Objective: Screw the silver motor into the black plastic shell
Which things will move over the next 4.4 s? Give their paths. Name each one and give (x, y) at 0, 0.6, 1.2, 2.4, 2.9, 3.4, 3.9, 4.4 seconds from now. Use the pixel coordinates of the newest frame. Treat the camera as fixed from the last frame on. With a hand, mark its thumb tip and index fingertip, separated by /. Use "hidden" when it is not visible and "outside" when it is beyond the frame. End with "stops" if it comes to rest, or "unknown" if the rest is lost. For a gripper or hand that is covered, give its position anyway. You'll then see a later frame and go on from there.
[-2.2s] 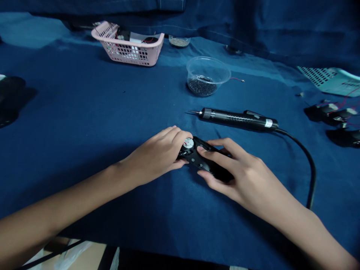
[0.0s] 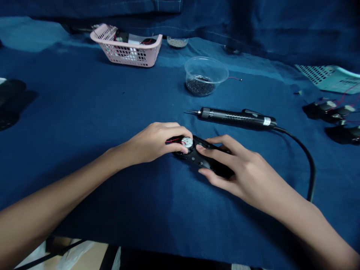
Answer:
left hand: (189, 148)/(191, 141) (189, 149)/(191, 142) (189, 151)/(190, 144) (193, 157)/(200, 137) (187, 153)/(193, 143) (186, 152)/(193, 145) (194, 167)/(205, 143) (192, 164)/(202, 147)

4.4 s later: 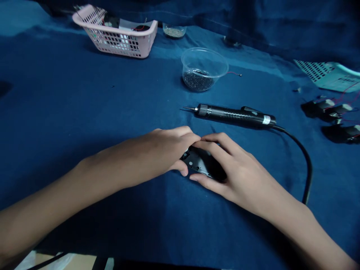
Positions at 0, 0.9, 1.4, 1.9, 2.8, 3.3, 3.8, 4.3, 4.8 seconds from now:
left hand: (187, 167)/(198, 148) (184, 152)/(196, 138) (181, 159)/(196, 138) (186, 154)/(184, 145) (183, 151)/(187, 149) (182, 149)/(182, 148) unknown

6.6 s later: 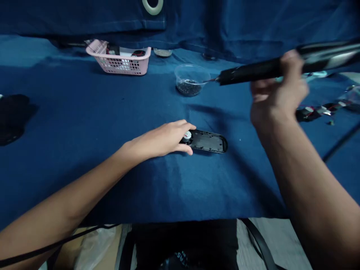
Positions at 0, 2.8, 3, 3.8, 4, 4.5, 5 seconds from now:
black electric screwdriver: (284, 66) (263, 91) (250, 104) (251, 106) (250, 106) (250, 105) (272, 94)
black plastic shell: (202, 141) (207, 147) (208, 146) (212, 145) stops
silver motor with wires: (187, 136) (192, 141) (192, 142) (196, 139) stops
left hand: (194, 152)/(197, 131) (200, 158)/(200, 135) (200, 159)/(200, 135) (200, 91)/(191, 86) (190, 87)/(191, 82) (201, 65)/(195, 69) (212, 90)/(209, 96)
right hand: (292, 53)/(284, 59) (264, 87)/(263, 84) (247, 97)/(249, 98) (252, 95)/(250, 103) (252, 95)/(249, 102) (252, 96)/(249, 102) (295, 74)/(288, 86)

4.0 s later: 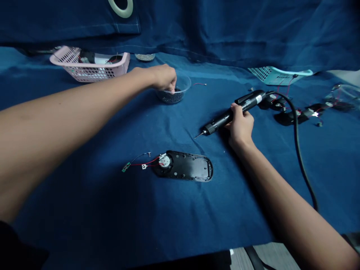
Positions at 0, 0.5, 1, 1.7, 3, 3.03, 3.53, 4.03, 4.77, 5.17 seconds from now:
black electric screwdriver: (234, 113) (234, 112) (253, 106) (226, 123) (219, 127) stops
left hand: (170, 94)/(170, 89) (175, 72)/(171, 76) (168, 112)/(164, 119) (169, 150)/(169, 153) (172, 153)/(172, 155) (171, 153)/(171, 154) (174, 151)/(171, 150) (170, 153)/(169, 148) (181, 165)/(162, 151) (165, 181)/(146, 185)
right hand: (234, 103)/(231, 109) (234, 104)/(232, 109) (271, 85)/(264, 99) (239, 105)/(232, 119) (233, 109)/(221, 121) (233, 109)/(220, 121) (231, 110)/(218, 122) (230, 111)/(220, 122) stops

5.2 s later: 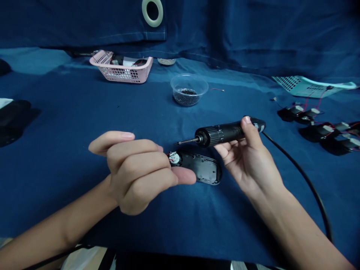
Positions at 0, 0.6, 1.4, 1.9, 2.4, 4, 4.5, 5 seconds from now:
black electric screwdriver: (231, 132) (233, 132) (237, 130) (236, 131) (235, 132) (254, 126) (273, 105) (327, 46)
tiny black screw: (179, 143) (181, 143) (181, 143) (182, 143) (182, 143) (185, 144) (189, 140) (197, 133)
left hand: (175, 172)/(157, 173) (184, 176)/(172, 175) (178, 144)/(177, 141) (180, 143)/(177, 142) (180, 144)/(177, 142) (173, 139)/(178, 133) (178, 179)/(188, 150) (178, 177)/(188, 153)
right hand: (244, 117)/(234, 128) (248, 116)/(238, 128) (253, 115)/(241, 125) (251, 116)/(241, 127) (248, 116)/(239, 128) (270, 110)/(261, 120) unknown

